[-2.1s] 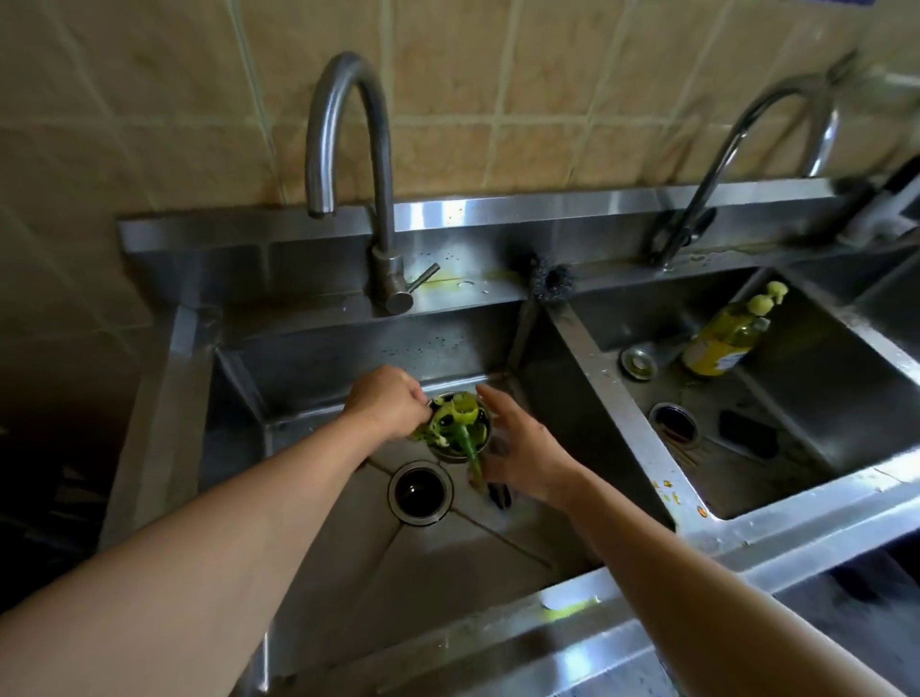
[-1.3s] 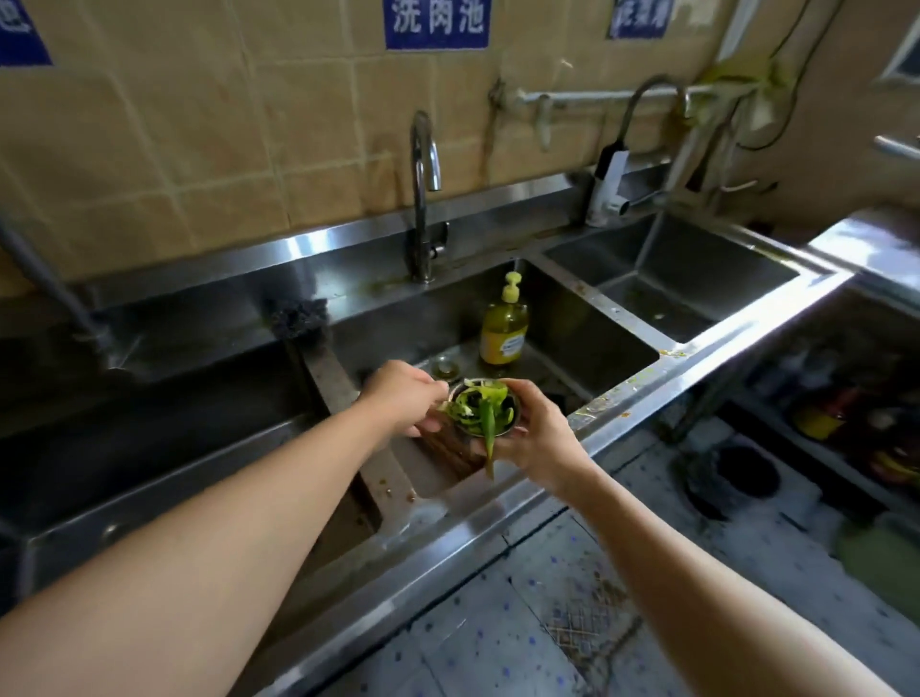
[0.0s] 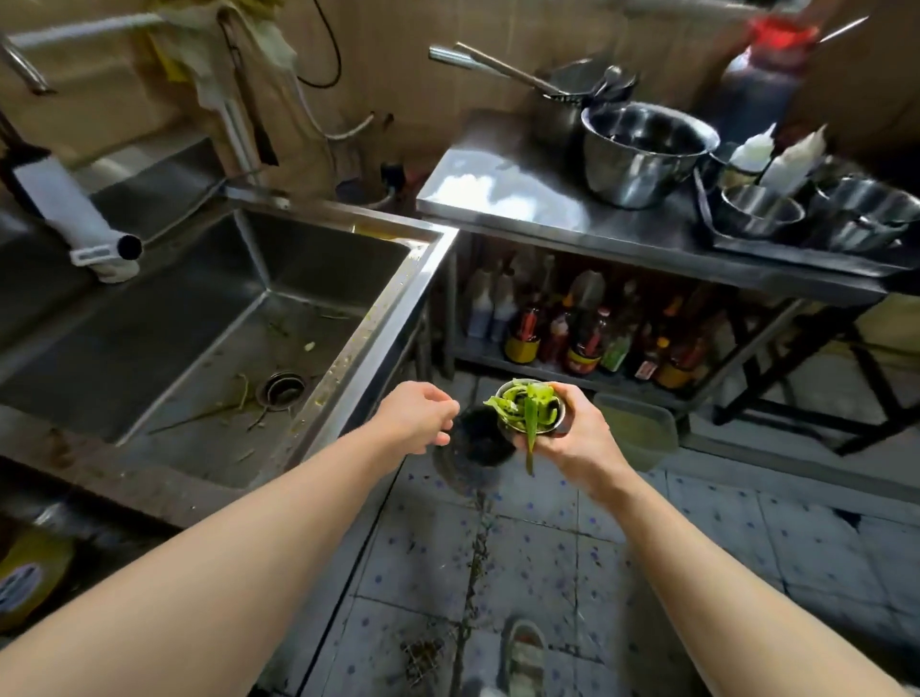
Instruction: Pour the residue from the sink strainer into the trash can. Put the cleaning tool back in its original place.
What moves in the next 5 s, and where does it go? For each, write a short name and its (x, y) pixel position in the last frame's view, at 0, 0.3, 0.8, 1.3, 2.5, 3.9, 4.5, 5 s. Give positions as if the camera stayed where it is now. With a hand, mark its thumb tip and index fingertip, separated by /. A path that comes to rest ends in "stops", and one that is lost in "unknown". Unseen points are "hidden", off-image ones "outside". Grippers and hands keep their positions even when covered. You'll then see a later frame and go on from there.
round metal sink strainer: (530, 411) (544, 361) (516, 390) (494, 431) (494, 442) (483, 311) (313, 364) outside
green vegetable scraps: (526, 407) (541, 357) (513, 389) (488, 428) (484, 446) (484, 446) (484, 446) hidden
left hand: (454, 400)/(458, 404) (479, 370)/(485, 374) (479, 403)/(474, 405) (458, 439)/(450, 436) (461, 445)/(443, 439) (459, 314)/(460, 314) (279, 379)/(282, 375) outside
right hand: (508, 440)/(530, 389) (531, 384)/(543, 348) (508, 406)/(517, 382) (488, 441)/(496, 420) (496, 446)/(497, 427) (485, 340)/(482, 293) (353, 398)/(315, 318) outside

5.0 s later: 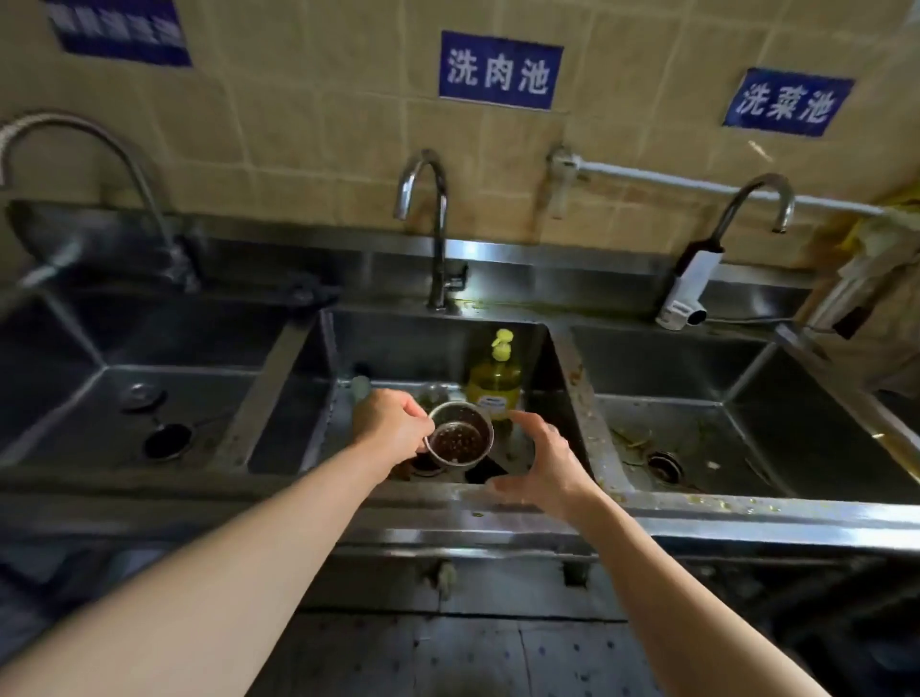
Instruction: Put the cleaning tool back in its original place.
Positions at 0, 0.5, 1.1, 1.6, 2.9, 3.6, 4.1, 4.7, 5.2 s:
round metal sink strainer: (457, 434) (223, 430) (122, 410) (143, 424) (180, 461) (157, 439) stops
brown dishcloth: hidden hidden (228, 442) (228, 442) (224, 435) (201, 404) (207, 345) (335, 360) (410, 394)
left hand: (425, 423)/(428, 424) (160, 427)/(156, 427) (62, 400)/(58, 393) (97, 409)/(88, 400) (149, 428)/(146, 430) (129, 403)/(131, 396) (148, 353)/(153, 352) (247, 362)/(254, 361) (319, 384)/(321, 383)
right hand: (486, 486)/(508, 409) (261, 448)/(283, 392) (193, 380)/(193, 362) (189, 382)/(192, 373) (203, 441)/(234, 413) (199, 398)/(205, 395) (211, 341)/(214, 331) (342, 361)/(343, 351) (419, 395)/(418, 383)

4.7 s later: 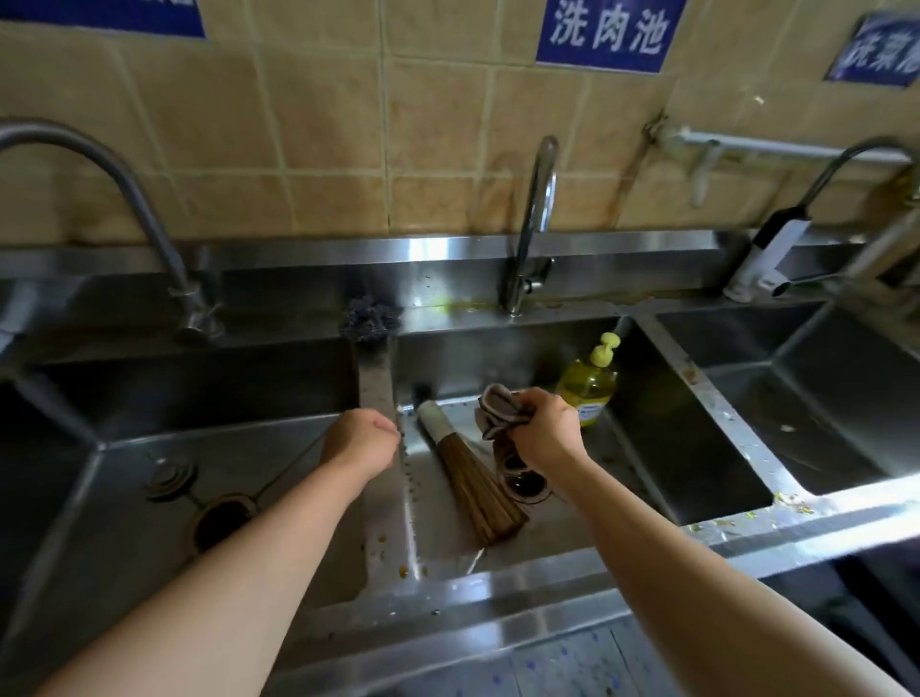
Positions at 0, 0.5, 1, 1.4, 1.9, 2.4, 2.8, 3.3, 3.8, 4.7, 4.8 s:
brown dishcloth: (502, 420) (577, 439) (593, 475) (584, 516) (585, 530) stops
dark green scouring pad: (604, 490) (604, 490) (604, 490) (604, 490) (593, 494) (591, 502) (570, 455) (569, 396) (580, 393) (570, 392) (569, 392)
left hand: (387, 439)/(399, 438) (470, 446)/(480, 447) (488, 446)/(497, 448) (505, 461)/(514, 460) (536, 466)/(540, 466) (536, 465)/(538, 461) (522, 449)/(524, 444) (530, 411)/(533, 403) (552, 367)/(557, 375) (572, 386)/(565, 374) (572, 386)/(568, 372)
right hand: (521, 423)/(508, 407) (598, 441)/(582, 424) (602, 464)/(590, 460) (589, 509)/(582, 499) (597, 491)/(604, 469) (599, 495)/(607, 480) (585, 446)/(577, 429) (586, 391)/(577, 373) (602, 386)/(597, 375) (584, 379)/(574, 378) (581, 385)/(576, 379)

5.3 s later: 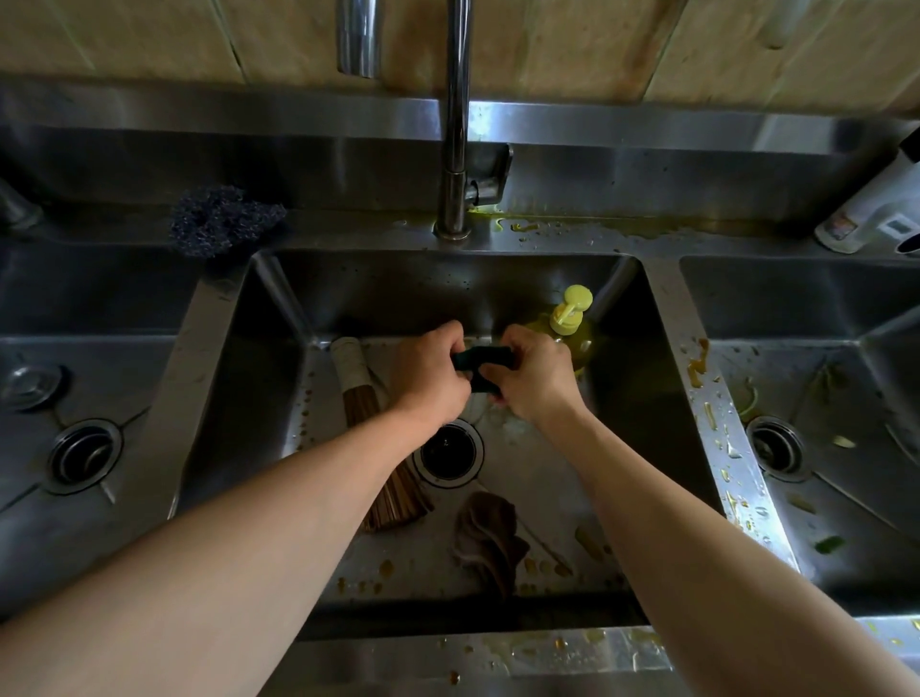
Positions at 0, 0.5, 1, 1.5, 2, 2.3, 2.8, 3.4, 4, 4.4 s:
dark green scouring pad: (483, 366) (481, 370) (474, 372) (467, 359) (467, 369) (466, 380) (464, 433) (452, 438) (353, 319) (368, 324)
steel wool scrubber: (224, 223) (224, 223) (224, 223) (224, 223) (224, 223) (224, 223) (224, 223) (224, 223) (240, 211) (258, 224)
left hand: (461, 368)/(463, 357) (453, 375)/(460, 362) (463, 362)/(467, 350) (442, 318)/(457, 343) (461, 353)/(457, 370) (464, 368)/(456, 383) (433, 387)/(428, 390) (396, 394)/(394, 394) (239, 237)/(192, 170) (247, 248)/(227, 211)
right hand: (488, 363)/(496, 358) (483, 366)/(491, 360) (490, 355)/(483, 353) (467, 328)/(481, 346) (468, 346)/(490, 351) (470, 355)/(490, 359) (474, 429)/(484, 411) (466, 405)/(464, 390) (366, 313)/(386, 302) (382, 320)/(399, 311)

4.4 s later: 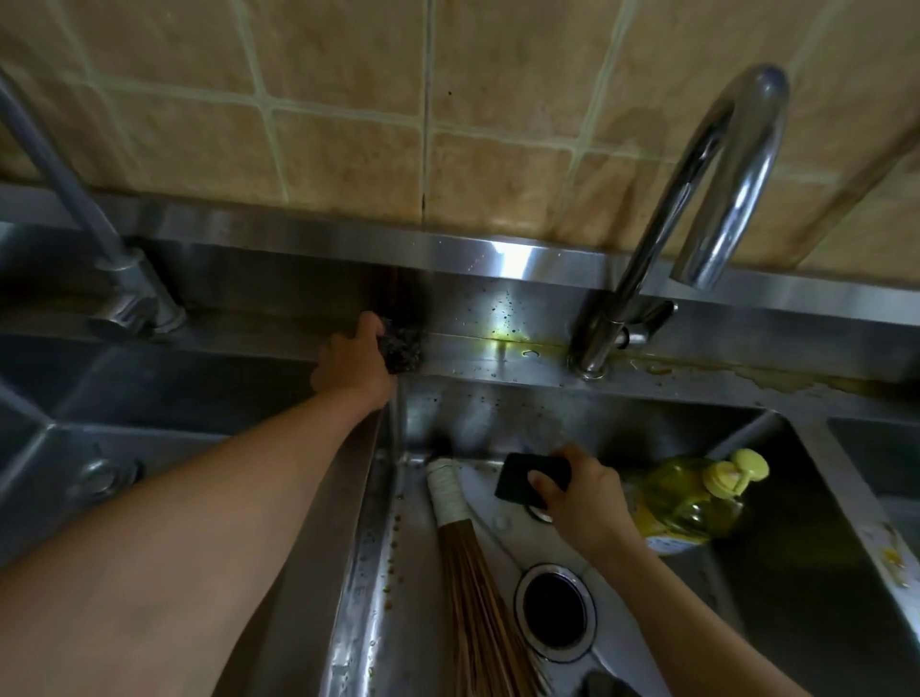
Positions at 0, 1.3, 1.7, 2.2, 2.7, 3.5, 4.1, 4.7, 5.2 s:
dark green scouring pad: (530, 479) (659, 588) (641, 618) (646, 626) (640, 631) (650, 620) (641, 604) (630, 535) (636, 611)
steel wool scrubber: (397, 346) (559, 557) (553, 582) (552, 569) (566, 560) (608, 558) (580, 544) (553, 515) (532, 575)
left hand: (392, 374)/(378, 336) (557, 569)/(556, 545) (536, 583)/(534, 556) (535, 568)/(532, 541) (547, 571)/(542, 517) (613, 607)/(621, 494) (578, 563)/(562, 494) (541, 537)/(550, 494) (518, 592)/(517, 529)
right hand: (533, 469)/(546, 457) (678, 594)/(667, 551) (666, 613)/(652, 602) (671, 616)/(658, 594) (656, 622)/(621, 562) (664, 621)/(617, 550) (658, 607)/(623, 539) (646, 559)/(642, 515) (657, 646)/(637, 568)

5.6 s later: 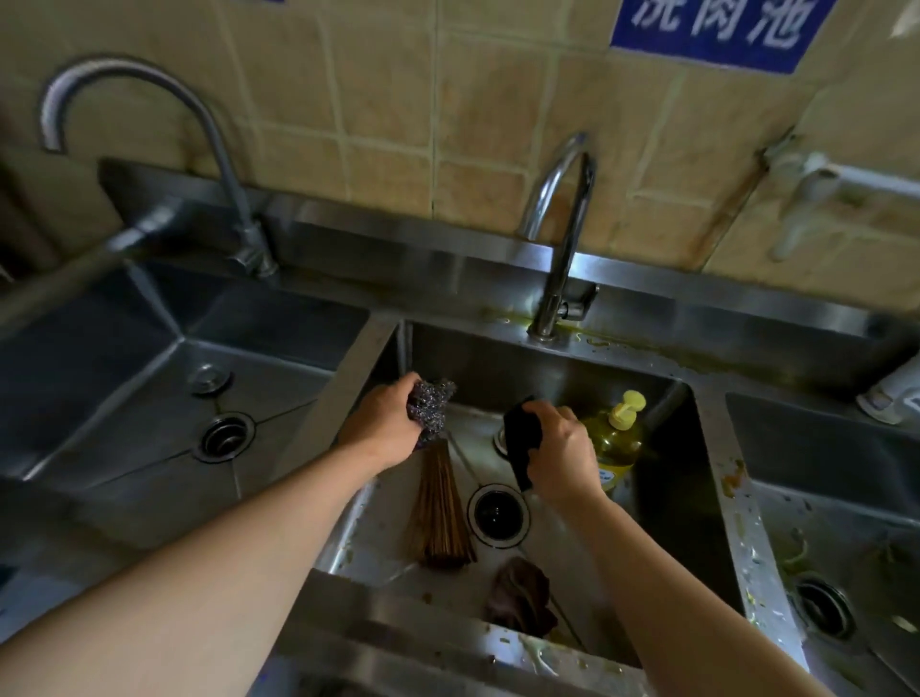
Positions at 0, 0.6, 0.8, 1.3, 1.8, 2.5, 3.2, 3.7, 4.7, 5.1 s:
dark green scouring pad: (522, 441) (325, 377) (177, 379) outside outside outside outside outside stops
steel wool scrubber: (428, 407) (219, 362) (45, 366) outside outside outside outside outside outside outside
left hand: (416, 421)/(423, 389) (206, 383)/(204, 327) (32, 387)/(22, 322) outside outside outside outside outside outside outside
right hand: (532, 453)/(527, 404) (347, 381)/(335, 335) (213, 373)/(202, 319) outside outside outside outside outside outside outside

